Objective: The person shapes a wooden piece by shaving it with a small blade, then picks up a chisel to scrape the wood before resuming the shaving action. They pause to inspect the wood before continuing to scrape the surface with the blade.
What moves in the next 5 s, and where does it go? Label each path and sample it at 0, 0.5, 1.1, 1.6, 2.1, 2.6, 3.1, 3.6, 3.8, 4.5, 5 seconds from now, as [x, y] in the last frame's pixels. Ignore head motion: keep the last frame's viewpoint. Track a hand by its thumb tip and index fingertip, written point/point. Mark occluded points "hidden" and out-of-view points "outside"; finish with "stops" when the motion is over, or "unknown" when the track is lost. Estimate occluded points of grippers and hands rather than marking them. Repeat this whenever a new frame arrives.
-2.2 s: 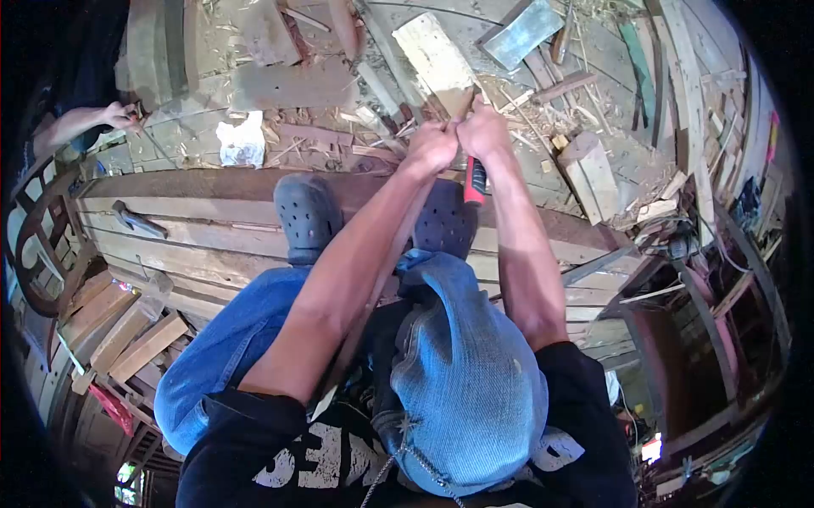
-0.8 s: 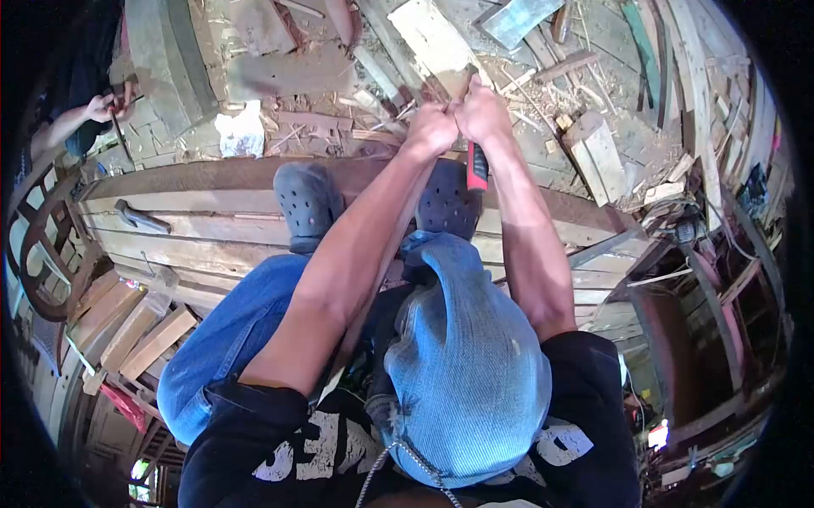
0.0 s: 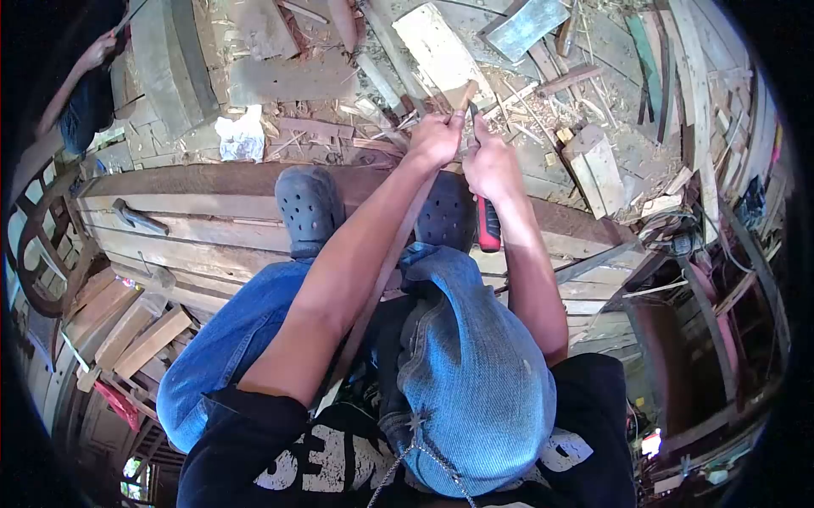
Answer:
long wooden stick: [399, 241] [398, 240] [399, 240] [392, 238] [403, 223] hidden hidden hidden hidden hidden hidden
flat blade with red and black handle: [483, 175] [482, 143] [481, 159] [482, 145] [514, 176] hidden hidden hidden hidden hidden hidden
left hand: [462, 113]/[456, 132] [461, 113]/[457, 134] [463, 115]/[456, 132] [459, 113]/[455, 138] [467, 98]/[479, 122] unknown
right hand: [479, 141]/[481, 112] [469, 114]/[482, 93] [473, 127]/[485, 103] [473, 106]/[483, 106] [510, 152]/[523, 130] unknown

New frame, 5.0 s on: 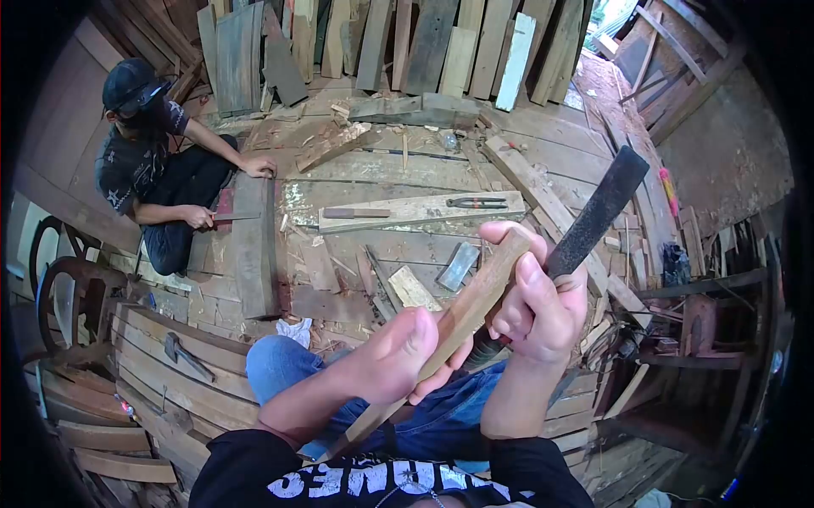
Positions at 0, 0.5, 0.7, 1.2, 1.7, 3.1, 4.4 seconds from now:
long wooden stick: [439, 343] [439, 346] [443, 344] [424, 358] [424, 341] [415, 344] [294, 308]
flat blade with red and black handle: [549, 272] [542, 277] [545, 278] [538, 287] [530, 270] [534, 271] [423, 317]
left hand: [438, 304]/[456, 365] [448, 322]/[460, 355] [451, 330]/[460, 353] [408, 307]/[413, 388] [420, 307]/[416, 373] [427, 351]/[418, 376] [291, 145]/[316, 181]
right hand: [523, 260]/[488, 228] [512, 273]/[478, 228] [514, 278]/[479, 232] [471, 303]/[471, 248] [472, 284]/[464, 236] [478, 271]/[464, 243] [417, 309]/[426, 304]

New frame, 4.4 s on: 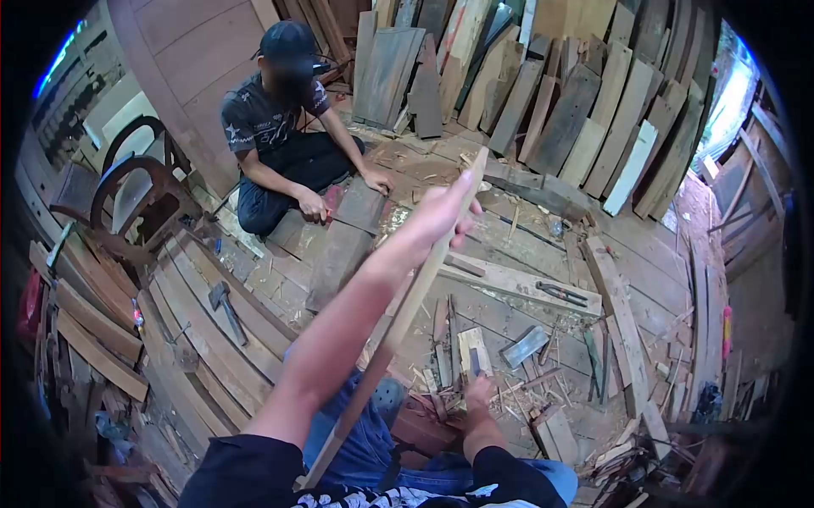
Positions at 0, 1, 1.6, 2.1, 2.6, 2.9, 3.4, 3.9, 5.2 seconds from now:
long wooden stick: [404, 317] [386, 308] [389, 296] [408, 293] [470, 288] [501, 285] [502, 350] [508, 344] [463, 306]
flat blade with red and black handle: [477, 380] [481, 360] [479, 363] stops
left hand: [469, 173]/[475, 214] [452, 165]/[459, 190] [453, 168]/[460, 194] [477, 90]/[488, 121] unknown
right hand: [475, 370]/[484, 369] [480, 362]/[485, 353] [479, 366]/[489, 354] [420, 316]/[403, 327] unknown

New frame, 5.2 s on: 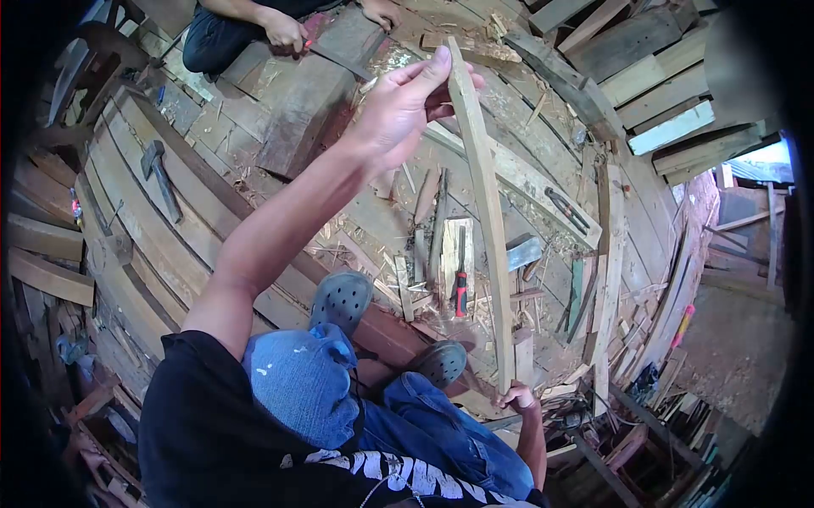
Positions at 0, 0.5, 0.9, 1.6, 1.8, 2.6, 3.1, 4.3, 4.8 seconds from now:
long wooden stick: [488, 210] [486, 213] [485, 229] [495, 241] [497, 244] [510, 259] [515, 273] [514, 270] [515, 263]
left hand: [440, 49]/[468, 68] [453, 77]/[462, 79] [457, 87]/[471, 109] [466, 108]/[483, 123] [467, 109]/[484, 122] [495, 150]/[511, 159] [509, 175]/[521, 181] [511, 201]/[528, 178] [513, 183]/[528, 167]
right hand: [506, 400]/[498, 398] [489, 360]/[494, 369] [486, 366]/[493, 369] [500, 363]/[506, 361] [504, 363]/[509, 365] [513, 364]/[520, 364] [512, 365]/[520, 364] [494, 373]/[498, 370] [492, 380]/[493, 375]

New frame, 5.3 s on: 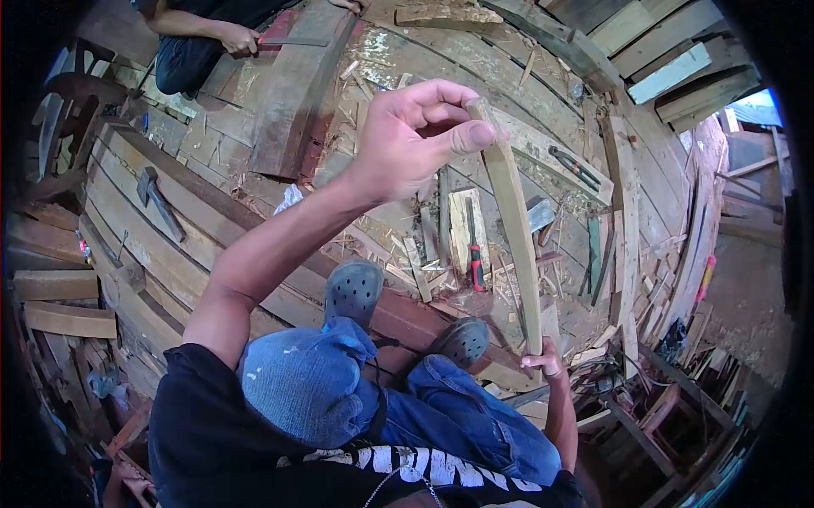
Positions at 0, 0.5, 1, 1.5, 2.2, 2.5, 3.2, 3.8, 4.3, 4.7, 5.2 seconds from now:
long wooden stick: [518, 226] [522, 220] [516, 220] [515, 218] [499, 196] [506, 194] [503, 198] [514, 200] [509, 198] [515, 191] [520, 191]
left hand: [485, 134]/[481, 106] [496, 154]/[487, 104] [469, 89]/[481, 86] [469, 97]/[476, 86] [458, 73]/[442, 72] [459, 76]/[443, 77] [441, 60]/[445, 76] [471, 98]/[456, 87] [449, 70]/[439, 67] [434, 58]/[466, 48] [435, 58]/[477, 47]
right hand: [524, 362]/[522, 350] [526, 365]/[523, 357] [534, 374]/[529, 373] [533, 375]/[526, 373] [533, 334]/[519, 345] [535, 333]/[524, 348] [536, 331]/[527, 349] [539, 333]/[524, 347] [539, 333]/[526, 345] [540, 330]/[541, 335] [543, 331]/[552, 332]

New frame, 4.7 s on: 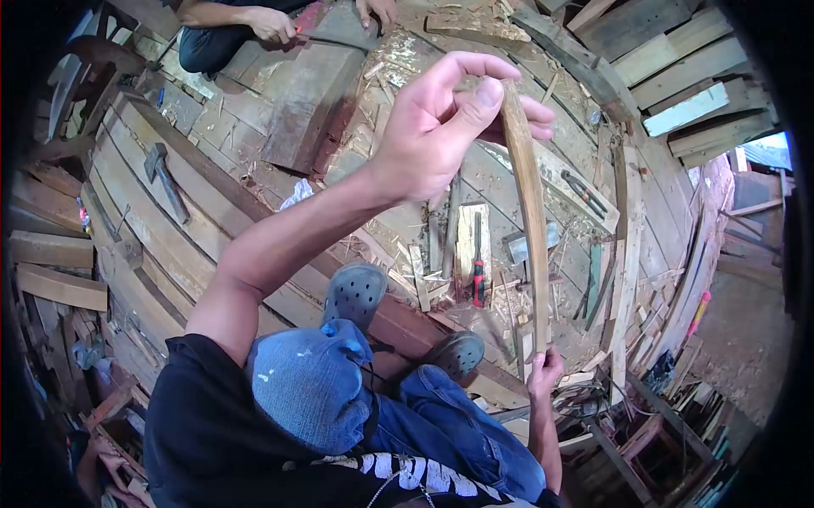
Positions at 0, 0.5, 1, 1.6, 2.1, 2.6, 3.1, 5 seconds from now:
long wooden stick: [534, 216] [538, 216] [537, 218] [532, 216] [531, 217] [533, 220] [531, 222] [450, 188]
left hand: [489, 81]/[518, 75] [491, 81]/[528, 75] [516, 125]/[529, 84] [493, 84]/[521, 85] [487, 79]/[522, 89] [494, 85]/[527, 93] [512, 116]/[520, 88] [631, 165]/[595, 171]
right hand: [537, 351]/[537, 355] [539, 352]/[548, 354] [539, 354]/[550, 355] [537, 354]/[544, 355] [534, 356]/[537, 361] [534, 360]/[533, 369] [529, 366]/[521, 371] [469, 271]/[487, 268]

